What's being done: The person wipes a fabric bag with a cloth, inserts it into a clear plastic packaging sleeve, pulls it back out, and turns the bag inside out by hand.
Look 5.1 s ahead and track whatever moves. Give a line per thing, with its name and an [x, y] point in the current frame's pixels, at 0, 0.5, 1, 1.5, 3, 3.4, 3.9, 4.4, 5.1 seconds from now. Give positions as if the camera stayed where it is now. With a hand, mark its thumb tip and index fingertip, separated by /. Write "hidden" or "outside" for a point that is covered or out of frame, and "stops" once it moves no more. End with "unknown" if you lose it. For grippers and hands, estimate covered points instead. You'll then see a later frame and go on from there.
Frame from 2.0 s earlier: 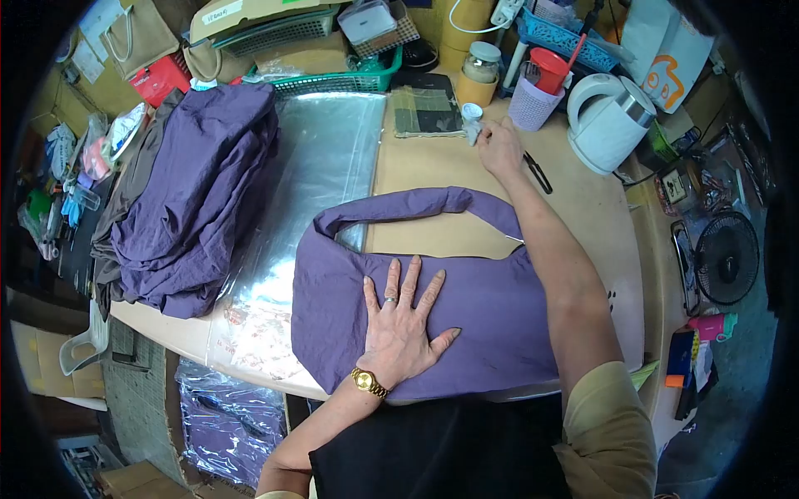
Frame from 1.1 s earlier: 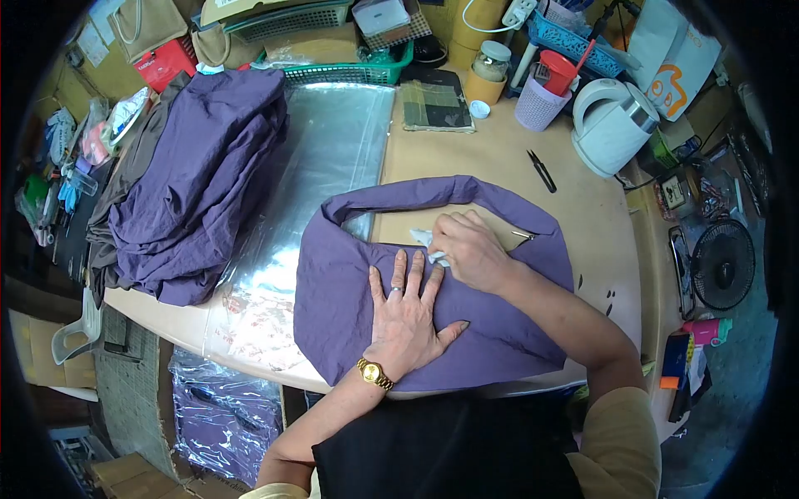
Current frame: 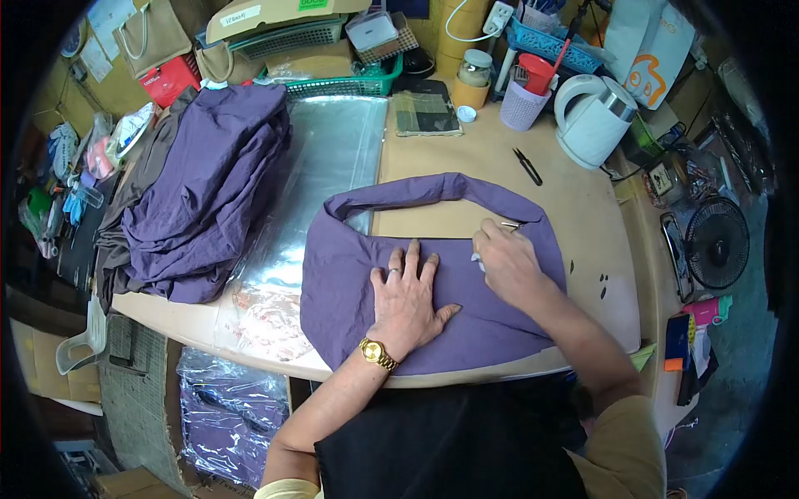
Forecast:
purple fabric shoulder bag: [437, 289] [439, 297] [438, 299] [439, 301] [441, 269] [437, 266] [458, 238] stops
small white wiping cloth: [478, 258] [479, 258] [451, 250] [478, 245] [473, 118] stops
clear plastic packaging sleeve: [306, 210] [306, 210] [306, 210] [306, 210] [306, 210] [306, 210] [304, 226] [312, 212] [309, 213]
left hand: [453, 301]/[432, 250] [439, 307]/[431, 267] [439, 307]/[432, 265] [440, 307]/[432, 264] [342, 340]/[353, 332] [400, 317]/[384, 273] [273, 309]/[264, 308] [294, 275]/[276, 239] [274, 240]/[274, 235]
right hand: [486, 255]/[480, 244] [485, 256]/[484, 254] [464, 254]/[454, 252] [489, 254]/[482, 253] [554, 308]/[557, 311] [485, 304]/[495, 259] [366, 306]/[371, 260] [256, 320]/[251, 308] [284, 312]/[274, 293]

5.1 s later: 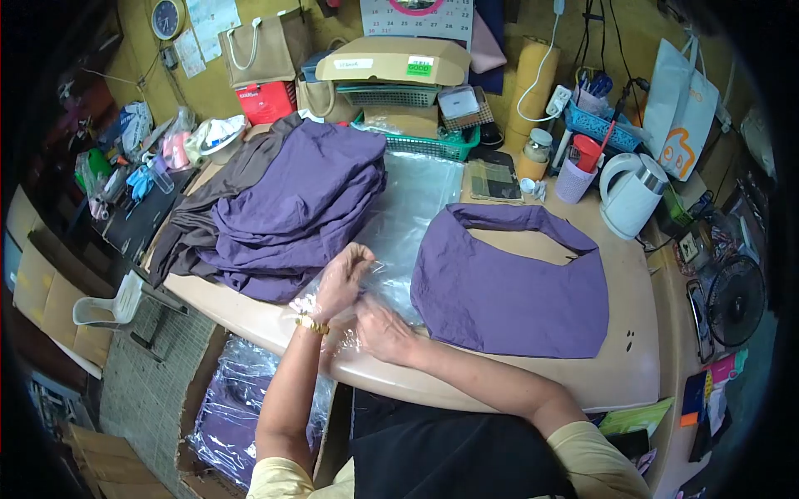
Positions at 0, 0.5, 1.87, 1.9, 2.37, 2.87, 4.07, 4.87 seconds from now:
clear plastic packaging sleeve: [390, 249] [387, 245] [390, 249] [389, 249] [386, 258] [318, 327] [506, 359] [493, 354]
left hand: [369, 260]/[369, 256] [353, 277]/[350, 275] [326, 301]/[318, 278] [327, 302]/[317, 279] [328, 336]/[326, 316] [211, 404]/[211, 388] [501, 382]/[503, 337] [460, 309]/[448, 285]
right hand: [362, 323]/[355, 305] [362, 310]/[364, 265] [344, 314]/[336, 288] [343, 316]/[335, 290] [335, 336]/[326, 308] [329, 317]/[321, 292] [604, 303]/[614, 285] [524, 353]/[547, 304]

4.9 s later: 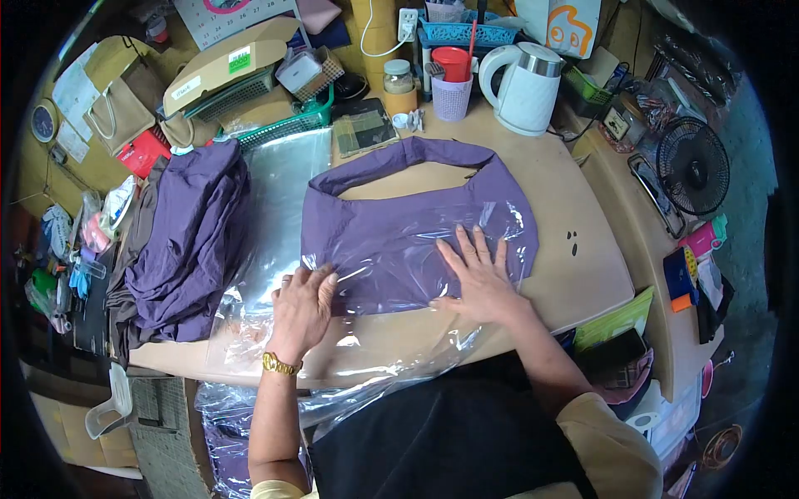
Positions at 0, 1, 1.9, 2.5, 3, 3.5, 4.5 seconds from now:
left hand: [340, 283]/[323, 262] [334, 261]/[312, 227] [314, 253]/[322, 248] [332, 256]/[334, 244] [324, 246]/[339, 269] [338, 249]/[347, 262] [336, 262]/[318, 242]
right hand: [439, 300]/[445, 239] [356, 247]/[357, 230] [345, 260]/[359, 258] [347, 253]/[355, 256] [337, 267]/[356, 271] [347, 249]/[365, 261] [347, 257]/[358, 258]

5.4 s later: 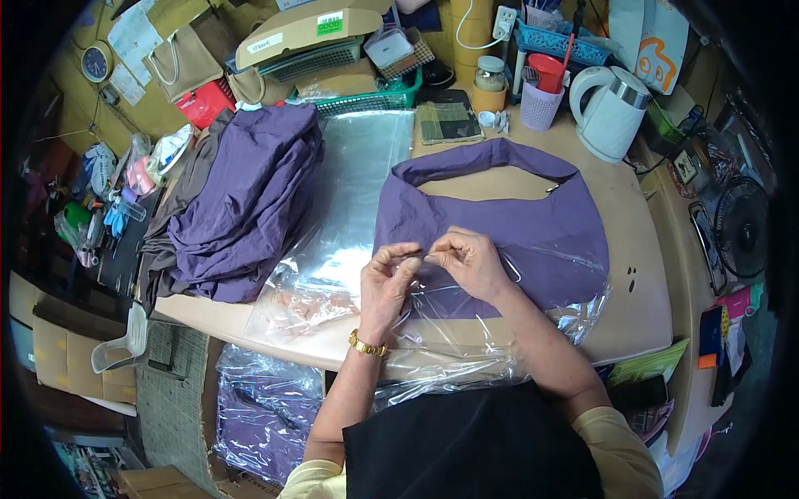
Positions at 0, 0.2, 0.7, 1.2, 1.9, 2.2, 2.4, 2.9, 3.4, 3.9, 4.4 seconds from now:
clear plastic packaging sleeve: [468, 327] [468, 325] [468, 324] [468, 325] [468, 327] [469, 330] [468, 333] [453, 333] [453, 328] [460, 310] [428, 321]
left hand: [413, 252]/[412, 260] [408, 250]/[410, 262] [409, 250]/[413, 264] [408, 255]/[407, 256] [409, 248]/[409, 265] [415, 255]/[412, 269] [398, 245]/[399, 267] [386, 239]/[381, 254] [366, 288]/[375, 290] [353, 285]/[362, 276] [337, 253]/[349, 255]
right hand: [432, 251]/[439, 256] [426, 254]/[434, 259] [426, 259]/[430, 262] [426, 261]/[434, 263] [427, 254]/[433, 264] [433, 242]/[433, 251] [429, 288]/[440, 286] [480, 313]/[488, 299] [570, 269]/[576, 279] [589, 203]/[579, 207] [551, 266]/[550, 273]

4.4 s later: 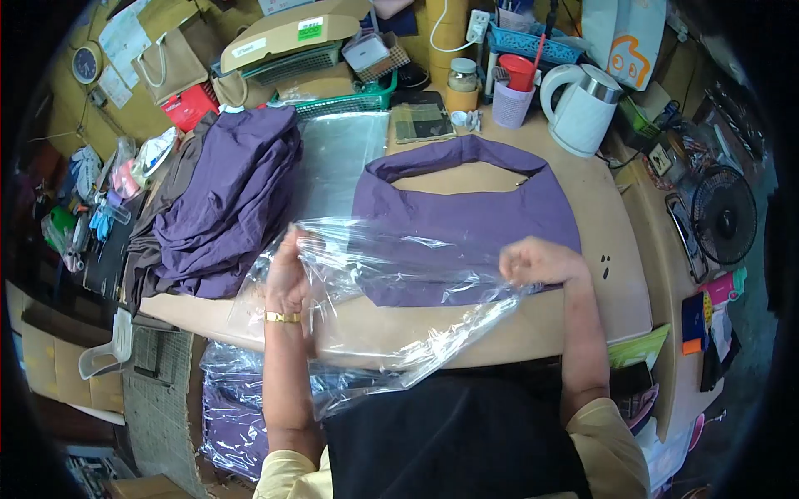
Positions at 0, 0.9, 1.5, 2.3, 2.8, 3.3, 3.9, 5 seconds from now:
purple fabric shoulder bag: [467, 231] [467, 231] [467, 231] [467, 231] [467, 231] [467, 231] [465, 233] [440, 226]
clear plastic packaging sleeve: [399, 306] [430, 283] [391, 285] [392, 263] [413, 262] [432, 269] [471, 279] [440, 239]
left hand: [312, 243]/[324, 246] [337, 267]/[346, 269] [286, 223]/[306, 224] [285, 217]/[294, 221] [275, 230]/[292, 233] [332, 302]/[337, 286] [368, 282]/[358, 260] [317, 223]/[324, 210]
right hand: [518, 250]/[518, 258] [544, 216]/[527, 228] [502, 289]/[496, 285] [492, 308]/[497, 306] [533, 243]/[525, 269] [574, 216]/[552, 229] [567, 262]/[582, 245] [555, 210]/[551, 172]

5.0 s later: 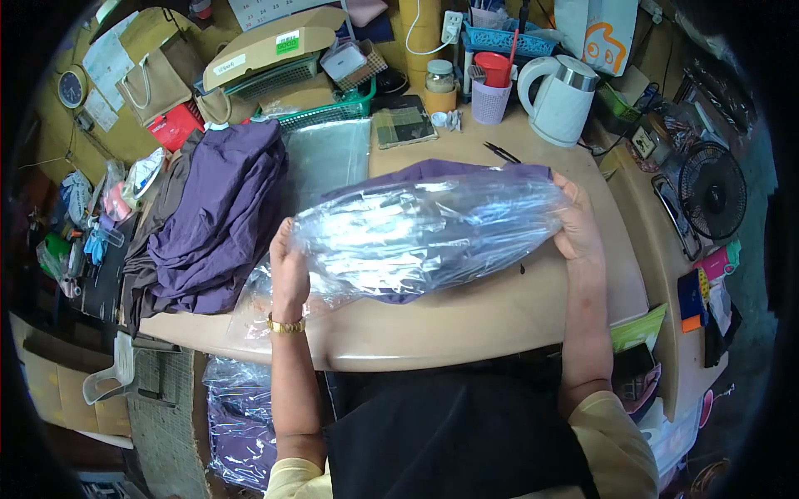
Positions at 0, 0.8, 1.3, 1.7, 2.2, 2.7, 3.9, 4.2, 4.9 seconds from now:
purple fabric shoulder bag: [424, 225] [410, 213] [405, 270] [415, 255] [408, 250] [427, 268] [417, 264] [408, 280] [422, 279]
clear plastic packaging sleeve: [424, 237] [417, 231] [406, 286] [420, 294] [392, 286] [435, 307] [422, 301] [412, 317] [448, 330]
left hand: [305, 232]/[311, 218] [344, 246]/[284, 193] [275, 279]/[313, 249] [319, 270]/[321, 268] [448, 280]/[467, 261] [333, 302]/[309, 282] [284, 295]/[285, 285] [278, 237]/[333, 236] [227, 335]/[259, 315]
right hand: [536, 200]/[530, 163] [511, 183]/[502, 167] [529, 252]/[520, 243] [524, 249]/[521, 262] [506, 240]/[499, 258] [522, 211]/[517, 224] [543, 162]/[531, 181] [531, 190]/[517, 207] [641, 178]/[615, 192]

